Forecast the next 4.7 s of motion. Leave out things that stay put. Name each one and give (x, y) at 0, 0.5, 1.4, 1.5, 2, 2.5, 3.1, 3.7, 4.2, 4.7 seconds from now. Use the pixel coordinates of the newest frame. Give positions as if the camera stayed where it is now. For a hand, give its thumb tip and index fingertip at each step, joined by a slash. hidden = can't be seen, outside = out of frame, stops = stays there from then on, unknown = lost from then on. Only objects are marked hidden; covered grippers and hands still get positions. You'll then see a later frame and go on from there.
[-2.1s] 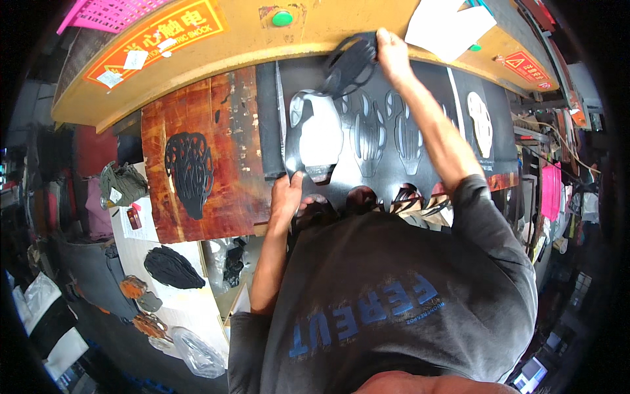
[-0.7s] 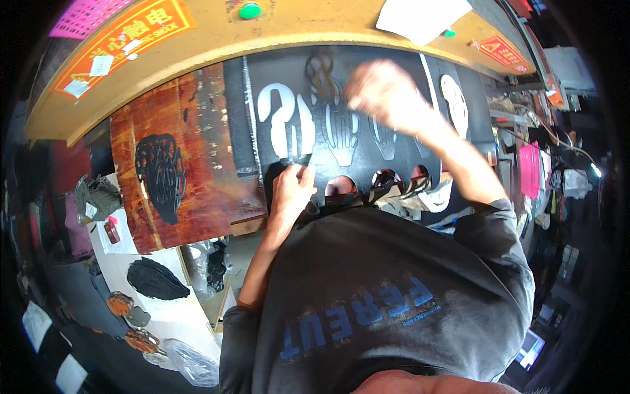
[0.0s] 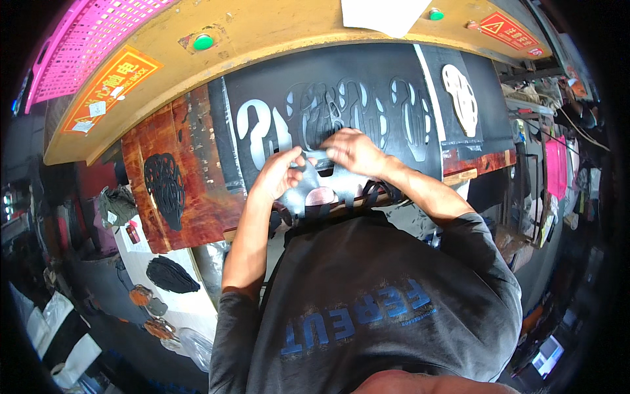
bunch of black cut-out shoe uppers: (320, 114) (319, 115) (366, 4) (372, 35) (374, 103) (356, 120) (357, 116) (363, 111) (364, 100) (377, 115)
left hand: (297, 149)/(300, 161) (317, 137)/(329, 153) (331, 161)/(331, 170) (341, 171)/(339, 178) (353, 171)/(363, 179) (369, 174)/(367, 179) (374, 141)/(376, 151) (372, 140)/(376, 149) (375, 142)/(376, 156) (361, 125)/(370, 136)
right hand: (329, 156)/(323, 142) (319, 133)/(320, 142) outside (410, 21)/(403, 13) (380, 137)/(376, 125) (366, 133)/(362, 134) (367, 127)/(366, 132) (371, 106)/(368, 109) (375, 91)/(372, 93) (395, 132)/(391, 123)

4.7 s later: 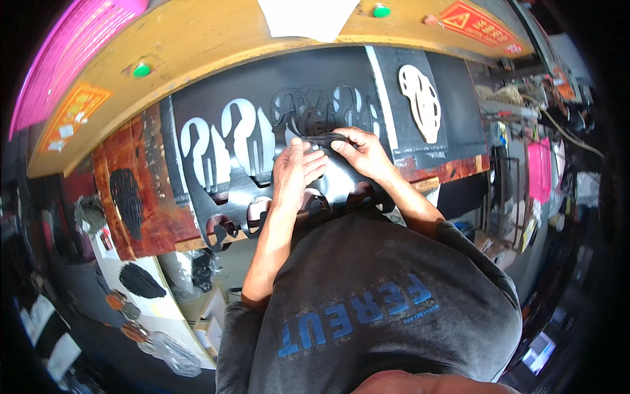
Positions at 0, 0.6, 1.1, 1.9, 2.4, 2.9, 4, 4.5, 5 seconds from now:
bunch of black cut-out shoe uppers: (315, 126) (313, 138) (314, 124) (316, 127) (164, 151) (131, 191) stops
left hand: (294, 139)/(311, 148) (303, 140)/(303, 139) (307, 161)/(301, 162) (327, 162)/(322, 145) (136, 166)/(142, 150) (122, 219)/(118, 217) (358, 171)/(354, 147) (362, 162)/(360, 151) (352, 138)/(348, 141)
right hand: (333, 143)/(330, 134) (328, 155)/(329, 140) (341, 135)/(339, 129) (351, 126)/(350, 124) (357, 122)/(355, 120) (354, 128)/(350, 124) (380, 170)/(381, 163) (372, 167)/(359, 165) (366, 160)/(365, 165)

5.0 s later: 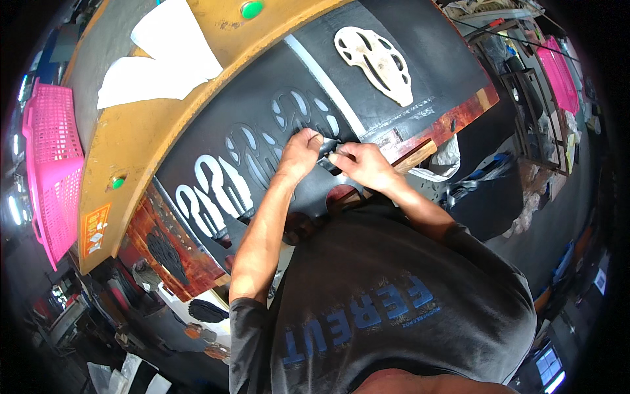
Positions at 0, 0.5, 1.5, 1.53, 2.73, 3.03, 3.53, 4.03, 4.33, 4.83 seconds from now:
black cut-out shoe upper: (305, 116) (304, 115) (309, 103) (309, 78) (227, 148) (135, 220) (156, 278) hidden hidden hidden
left hand: (319, 137)/(319, 140) (318, 124)/(315, 127) (348, 170)/(344, 154) (348, 171)/(344, 155) (291, 208)/(291, 203) (271, 233)/(276, 228) (276, 236)/(277, 227) (299, 204)/(297, 198) (299, 202)/(293, 189) (253, 150)/(260, 151)
right hand: (335, 161)/(340, 163) (321, 147)/(328, 143) (319, 97)/(322, 95) (315, 68)/(318, 70) (206, 150)/(205, 139) (117, 230)/(123, 221) (187, 266)/(181, 262) (308, 165)/(297, 151) (293, 187)/(283, 177) (305, 181)/(294, 178)

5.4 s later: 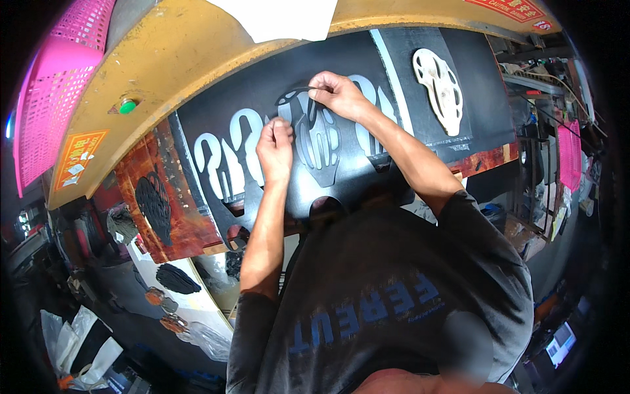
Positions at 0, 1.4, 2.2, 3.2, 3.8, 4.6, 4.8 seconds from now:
black cut-out shoe upper: (300, 103) (346, 167) (343, 188) (353, 193) (347, 198) (347, 190) (345, 189)
left hand: (282, 121)/(285, 117) (319, 101)/(318, 98) (334, 131)/(328, 120) (356, 160)/(344, 159) (343, 172)/(343, 166) (329, 169)/(329, 164) (341, 172)/(338, 173)
right hand: (307, 94)/(309, 91) (329, 107)/(328, 90) (348, 190)/(345, 182) (354, 135)/(357, 150) (356, 132)/(354, 146) (345, 175)/(342, 169) (369, 153)/(373, 146)

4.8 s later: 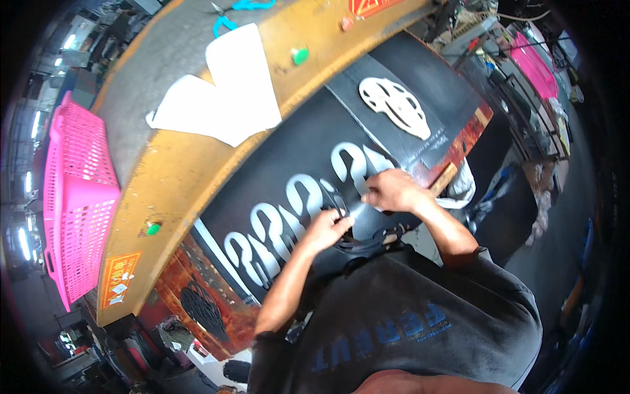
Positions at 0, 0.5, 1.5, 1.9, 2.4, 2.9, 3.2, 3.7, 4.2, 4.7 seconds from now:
black cut-out shoe upper: (362, 234) (364, 223) (362, 240) (360, 240) (357, 242) (345, 244) (340, 240) (345, 231) stops
teal-handled scissors: (230, 12) (231, 18) (406, 257) (392, 267) (384, 249) (374, 250) (368, 254) (361, 246) (360, 243) (355, 240)
left hand: (352, 221)/(351, 224) (356, 216)/(347, 216) (347, 221)/(350, 221) (343, 219)/(346, 222) (345, 217)/(346, 221) (345, 216)/(343, 224) (344, 209)/(339, 219) (350, 220)/(341, 218) (339, 220)/(341, 224) (338, 224)/(340, 228)
right hand: (365, 195)/(367, 187) (248, 9)/(248, 4) (422, 270)/(402, 253) (403, 247)/(376, 251) (399, 266)/(380, 240) (379, 257)/(360, 250) (370, 261)/(357, 258) (363, 250)/(351, 248) (363, 243)/(351, 246) (356, 244)/(344, 246)

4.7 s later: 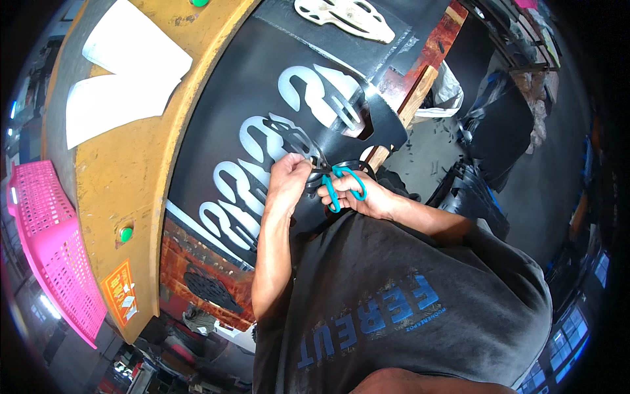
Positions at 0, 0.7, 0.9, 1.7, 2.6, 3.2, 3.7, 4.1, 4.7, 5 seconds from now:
black cut-out shoe upper: (317, 171) (317, 173) (317, 173) (319, 175) (318, 172) (318, 172) (318, 172) (319, 173) (338, 169) (328, 160)
teal-handled scissors: (333, 175) (337, 174) (339, 172) (341, 169) (339, 167) (337, 168) (337, 170) (337, 169) (389, 143) (354, 186)
left hand: (309, 161)/(312, 165) (314, 159)/(316, 165) (314, 159)/(316, 164) (314, 161)/(317, 165) (310, 155)/(317, 165) (310, 155)/(317, 165) (310, 156)/(319, 165) (311, 154)/(320, 162) (318, 156)/(322, 161) (336, 178)/(334, 171)
right hand: (333, 181)/(322, 184) (336, 184)/(329, 185) (340, 178)/(331, 179) (342, 176)/(334, 177) (339, 177)/(336, 180) (336, 181)/(332, 181) (334, 183)/(332, 185) (335, 181)/(332, 183) (382, 161)/(375, 134) (357, 194)/(341, 172)

